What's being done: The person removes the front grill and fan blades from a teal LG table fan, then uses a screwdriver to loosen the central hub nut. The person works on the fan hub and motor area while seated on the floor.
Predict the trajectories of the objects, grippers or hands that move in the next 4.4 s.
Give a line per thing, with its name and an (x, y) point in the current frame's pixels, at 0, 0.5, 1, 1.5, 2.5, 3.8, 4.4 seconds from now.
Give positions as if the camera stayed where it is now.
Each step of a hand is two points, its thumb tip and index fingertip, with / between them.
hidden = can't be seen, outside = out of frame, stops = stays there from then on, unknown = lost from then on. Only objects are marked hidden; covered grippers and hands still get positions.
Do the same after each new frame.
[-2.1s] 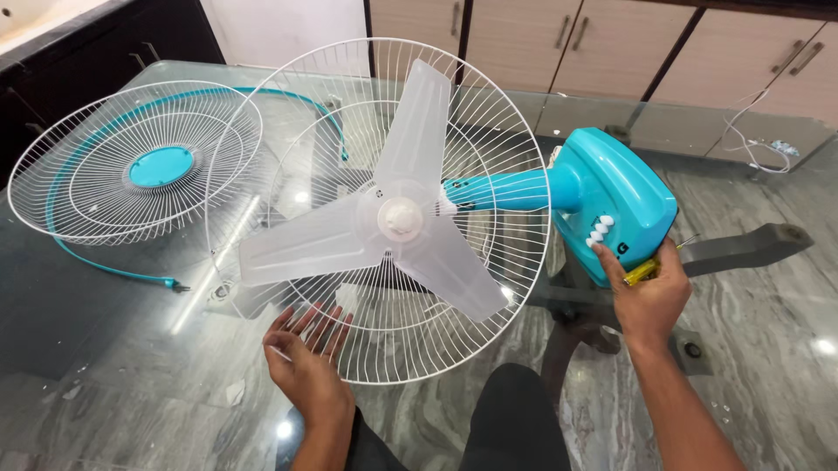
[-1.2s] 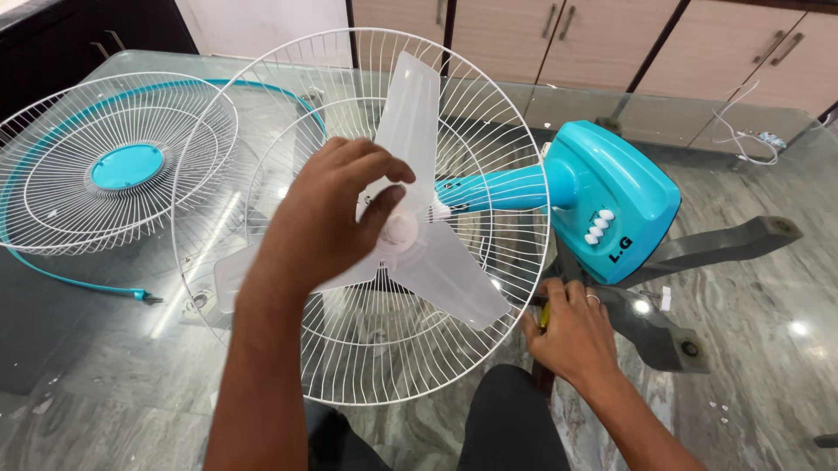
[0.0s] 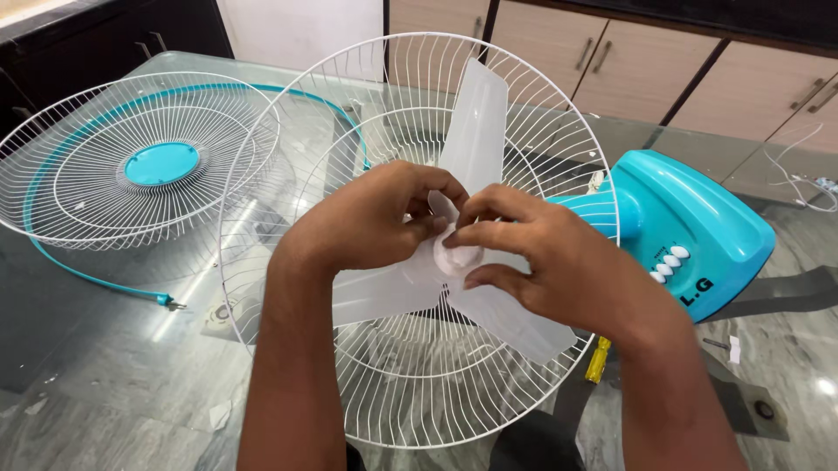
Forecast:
translucent three-blade fan rotor: (456, 255) (453, 253) (451, 265) (463, 265) (486, 302) (516, 382) (507, 415)
white blade cap nut: (457, 251) (455, 249) (456, 259) (467, 261) (499, 304) (542, 408) (529, 440)
left hand: (449, 227)/(464, 211) (436, 232)/(461, 213) (440, 233)/(463, 219) (436, 231)/(457, 208) (455, 275)/(468, 260) (478, 345)/(480, 329) (461, 389)/(475, 369)
right hand: (464, 286)/(444, 247) (453, 277)/(455, 246) (441, 284)/(460, 252) (458, 282)/(463, 236) (494, 358)/(523, 287) (528, 374)/(540, 355) (505, 412)/(522, 394)

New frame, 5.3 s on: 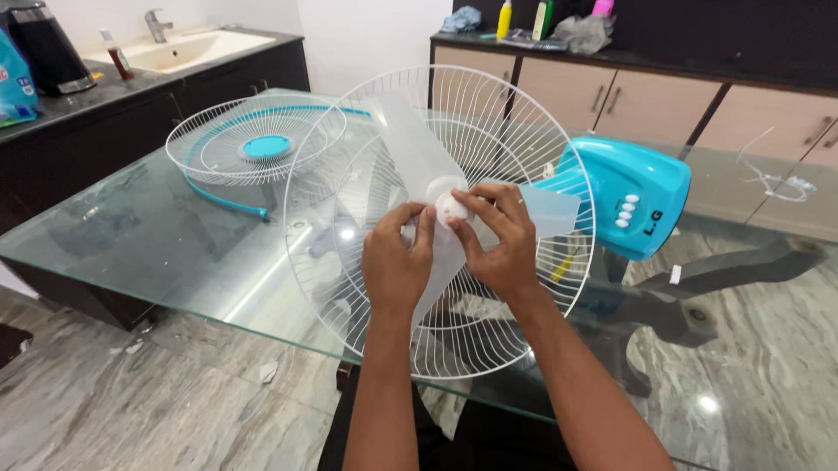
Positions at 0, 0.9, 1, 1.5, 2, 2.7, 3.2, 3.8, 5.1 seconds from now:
white blade cap nut: (452, 209) (452, 212) (452, 211) (454, 210) (454, 209) (453, 209) (455, 209) (453, 212) outside
left hand: (429, 209)/(426, 212) (435, 211)/(430, 215) (433, 212)/(430, 214) (441, 220)/(431, 211) (442, 229)/(429, 218) (441, 228)/(428, 218) (440, 226)/(426, 216) (437, 230)/(424, 217) outside
right hand: (451, 223)/(457, 193) (444, 229)/(465, 198) (445, 229)/(463, 200) (451, 224)/(460, 193) (447, 224)/(466, 184) (461, 213)/(460, 188) (516, 192)/(491, 192) (494, 214)/(477, 194) (505, 204)/(494, 202)

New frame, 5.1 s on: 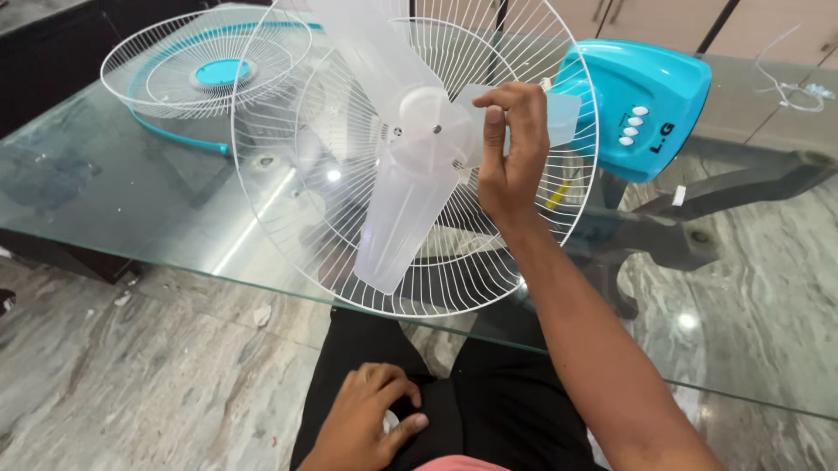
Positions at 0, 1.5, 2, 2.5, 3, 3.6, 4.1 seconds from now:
translucent three-blade fan rotor: (431, 132) (416, 120) (424, 127) (439, 118) (419, 109) stops
white blade cap nut: (390, 421) (216, 156) (248, 173) stops
left hand: (438, 416)/(424, 395) (238, 155)/(216, 147) (204, 128)/(199, 137) (452, 131)/(448, 125) (425, 105)/(417, 104) (428, 109)/(418, 107) (430, 109)/(422, 123)
right hand: (491, 104)/(479, 104) (430, 128)/(427, 133) (474, 104)/(464, 107) (520, 83)/(512, 67) (521, 82)/(503, 85) (491, 94)/(494, 79) (496, 94)/(491, 93)

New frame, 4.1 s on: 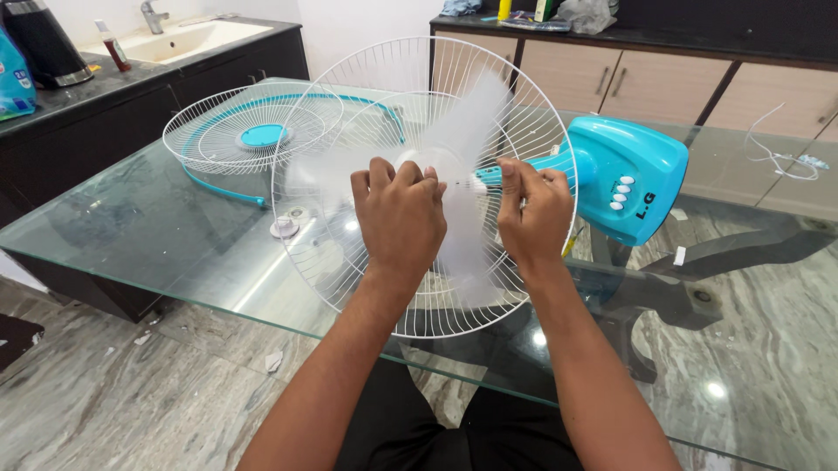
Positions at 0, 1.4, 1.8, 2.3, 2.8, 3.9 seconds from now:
left hand: (442, 178)/(435, 188) (435, 173)/(436, 189) (436, 186)/(433, 183) (428, 199)/(434, 171) stops
right hand: (500, 166)/(496, 165) (443, 200)/(464, 211) (468, 179)/(474, 169) (456, 189)/(464, 163) (438, 202)/(457, 223) (457, 188)/(470, 200)

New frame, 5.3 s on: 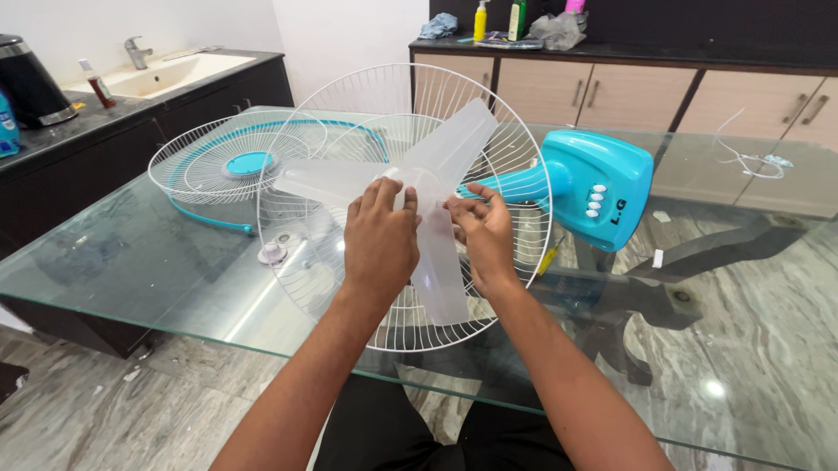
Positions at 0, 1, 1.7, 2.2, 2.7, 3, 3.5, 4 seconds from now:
left hand: (418, 217)/(413, 192) (413, 219)/(415, 194) (420, 191)/(404, 164) (418, 198)/(399, 184) (416, 194)/(408, 189) (415, 199)/(413, 194) (414, 201)/(410, 194) (412, 202)/(318, 205)
right hand: (453, 199)/(467, 186) (427, 219)/(423, 203) (431, 215)/(424, 206) (431, 215)/(426, 207) (431, 215)/(425, 206) (432, 215)/(427, 206) (433, 217)/(426, 208) (428, 221)/(423, 207)

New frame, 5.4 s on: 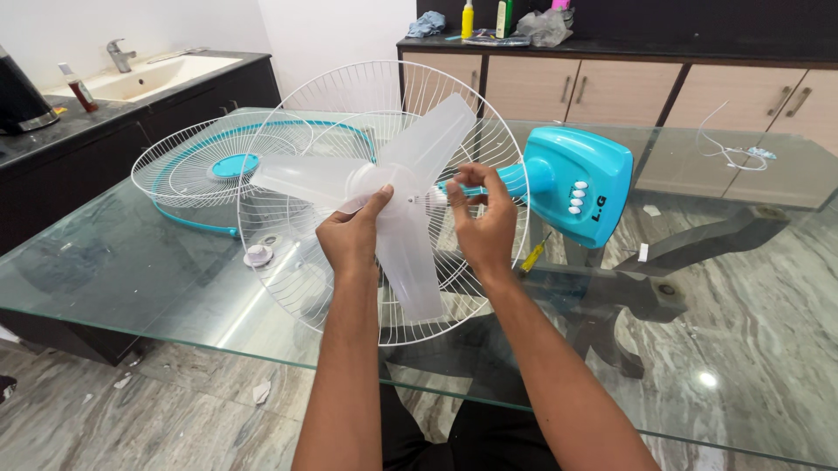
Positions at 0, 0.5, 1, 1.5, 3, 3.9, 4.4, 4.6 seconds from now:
left hand: (388, 192)/(379, 198) (387, 187)/(353, 195) (386, 189)/(338, 179) (386, 185)/(379, 182) (400, 203)/(384, 188) (402, 203)/(385, 193) (400, 201)/(384, 194) (395, 208)/(382, 205)
right hand: (448, 185)/(459, 174) (424, 204)/(427, 196) (430, 196)/(435, 194) (449, 191)/(450, 172) (394, 234)/(392, 222) (387, 244)/(379, 225) (375, 263)/(372, 222) (372, 268)/(367, 234)

